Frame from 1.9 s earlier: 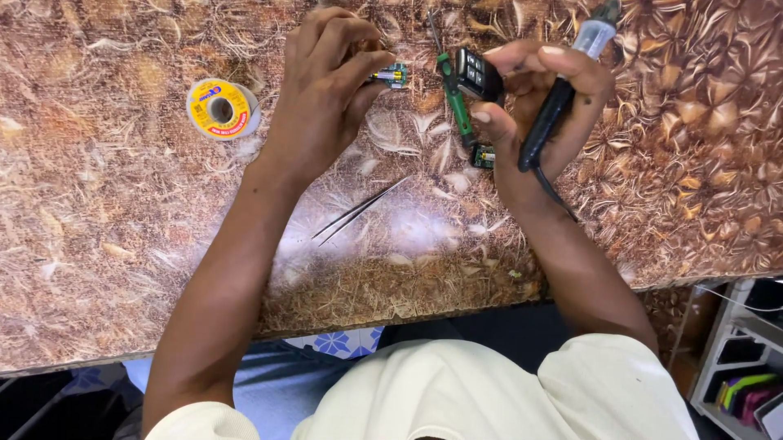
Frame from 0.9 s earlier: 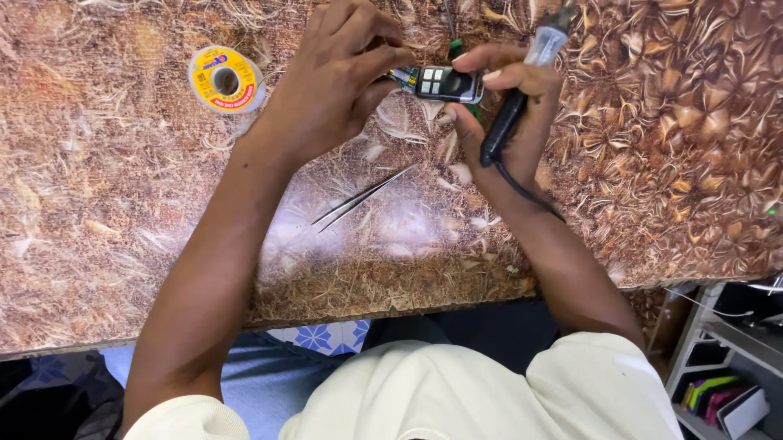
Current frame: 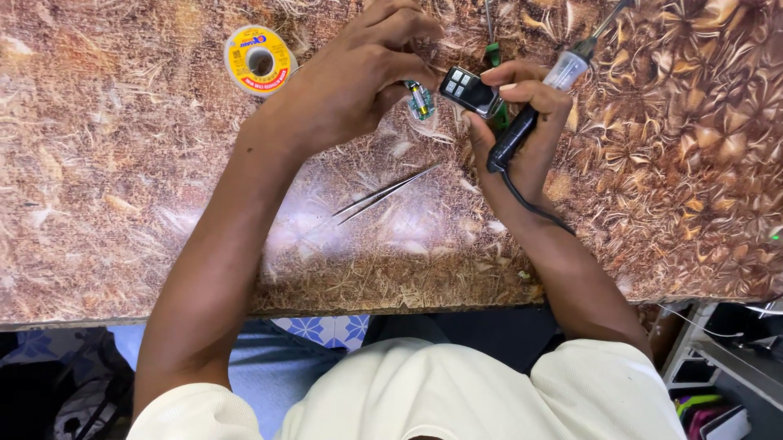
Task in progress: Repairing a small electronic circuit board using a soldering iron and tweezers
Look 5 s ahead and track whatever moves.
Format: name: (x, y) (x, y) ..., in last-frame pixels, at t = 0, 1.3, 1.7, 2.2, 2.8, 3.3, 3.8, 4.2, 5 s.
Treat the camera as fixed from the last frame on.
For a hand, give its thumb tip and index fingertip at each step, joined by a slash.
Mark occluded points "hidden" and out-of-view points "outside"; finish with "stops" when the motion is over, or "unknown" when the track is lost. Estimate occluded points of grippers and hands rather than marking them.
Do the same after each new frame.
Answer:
small circuit board with battery: (420, 100) (381, 145) stops
black four-button remote casing: (470, 92) (418, 116) stops
soldering iron: (564, 73) (441, 137) (435, 137) stops
left hand: (406, 92)/(439, 86) (387, 173)/(364, 129) (381, 169)/(360, 129) (379, 170)/(360, 128) (380, 171)/(356, 126) (375, 170)/(357, 128) stops
right hand: (476, 108)/(511, 98) (399, 178)/(405, 170) (396, 172)/(403, 172) (397, 173)/(403, 176) (397, 173)/(396, 165) (393, 177)/(395, 166) (395, 175)/(399, 171) (398, 175)/(397, 166) (394, 175)/(393, 165)

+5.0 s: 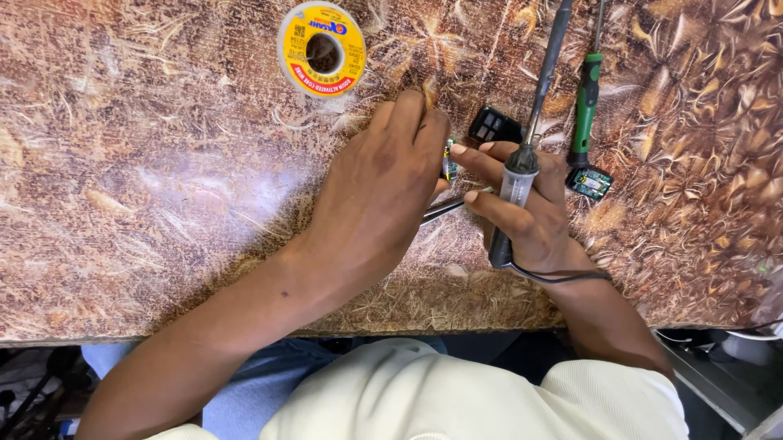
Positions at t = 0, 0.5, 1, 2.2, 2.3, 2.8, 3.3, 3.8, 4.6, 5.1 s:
soldering iron: (521, 164) (523, 162) (523, 162) (523, 161) (523, 162) (524, 161) (517, 171) (509, 177) stops
left hand: (436, 189)/(437, 134) (435, 186)/(439, 130) (434, 188)/(437, 136) (432, 187)/(436, 138) (432, 186)/(435, 136) (411, 169)/(435, 137) (415, 167)/(436, 138) (405, 165)/(438, 144) (404, 168)/(438, 145) (397, 174)/(436, 143)
right hand: (464, 198)/(472, 191) (464, 200)/(474, 193) (466, 201)/(475, 195) (462, 199)/(473, 197) (464, 200)/(473, 196) (464, 198)/(474, 197) (459, 214)/(464, 200) (455, 213)/(458, 202) (452, 208)/(453, 200) (448, 198)/(451, 194)

